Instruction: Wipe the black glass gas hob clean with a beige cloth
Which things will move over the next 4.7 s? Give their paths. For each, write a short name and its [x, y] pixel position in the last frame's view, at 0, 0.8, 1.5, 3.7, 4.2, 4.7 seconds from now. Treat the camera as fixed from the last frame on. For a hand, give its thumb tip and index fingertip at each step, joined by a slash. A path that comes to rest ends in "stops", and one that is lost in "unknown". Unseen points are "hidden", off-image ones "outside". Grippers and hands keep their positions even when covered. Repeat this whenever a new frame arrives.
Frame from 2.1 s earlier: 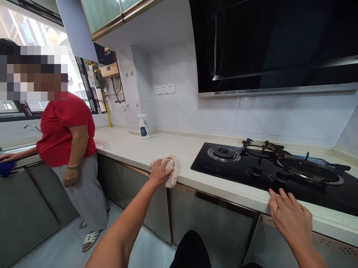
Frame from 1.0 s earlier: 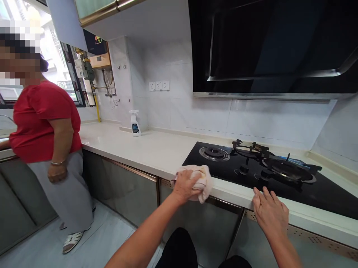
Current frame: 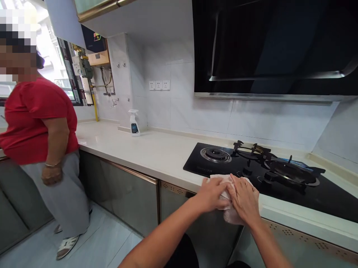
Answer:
beige cloth with purple pattern: [228, 196] [223, 193] [284, 207] hidden hidden hidden
left hand: [229, 199]/[229, 183] [195, 169]/[195, 166] [198, 170]/[195, 166] [198, 176]/[197, 171] [197, 176]/[195, 170] [189, 170]/[191, 166]
right hand: [231, 185]/[230, 176] [222, 179]/[222, 176] [273, 189]/[278, 184] unknown

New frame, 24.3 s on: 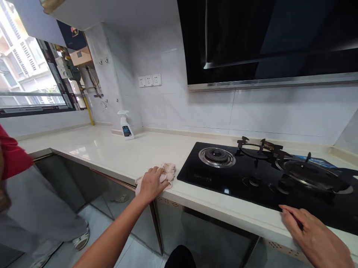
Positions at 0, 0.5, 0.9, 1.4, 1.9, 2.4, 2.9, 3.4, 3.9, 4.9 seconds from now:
beige cloth with purple pattern: [159, 178] [236, 208] [236, 182] [232, 179] [248, 163] [262, 164] [239, 172] [243, 197] [236, 192] [281, 171]
left hand: [164, 181]/[164, 176] [249, 229]/[245, 213] [236, 162]/[236, 161] [237, 179]/[238, 168] [254, 164]/[257, 162] [267, 166]/[266, 161] [242, 172]/[243, 168] [239, 189]/[243, 176] [186, 169]/[187, 167] [187, 172]/[189, 168]
right hand: [286, 216]/[279, 208] [285, 211]/[278, 206] [284, 209]/[276, 205] [283, 207]/[279, 206] [284, 206]/[280, 204] [285, 206]/[279, 205] [284, 207]/[278, 205] [256, 190]/[251, 184] [226, 186]/[224, 181] [283, 169]/[270, 161]

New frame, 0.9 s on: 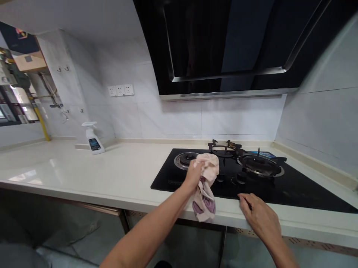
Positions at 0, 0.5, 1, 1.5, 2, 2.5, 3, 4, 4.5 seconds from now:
beige cloth with purple pattern: [205, 183] [204, 181] [218, 164] [228, 163] [210, 173] [211, 196] [205, 193] [240, 168] [243, 173]
left hand: [204, 165]/[205, 163] [208, 180]/[208, 170] [222, 165]/[225, 162] [232, 164]/[232, 160] [212, 173]/[213, 169] [207, 189]/[210, 177] [161, 179]/[164, 176] stops
right hand: [242, 199]/[238, 197] [241, 198]/[240, 198] [241, 196]/[239, 196] [242, 196]/[239, 197] [242, 198]/[239, 197] [220, 187]/[217, 182] [197, 189]/[196, 184] [240, 165]/[232, 160] [239, 168]/[237, 168]

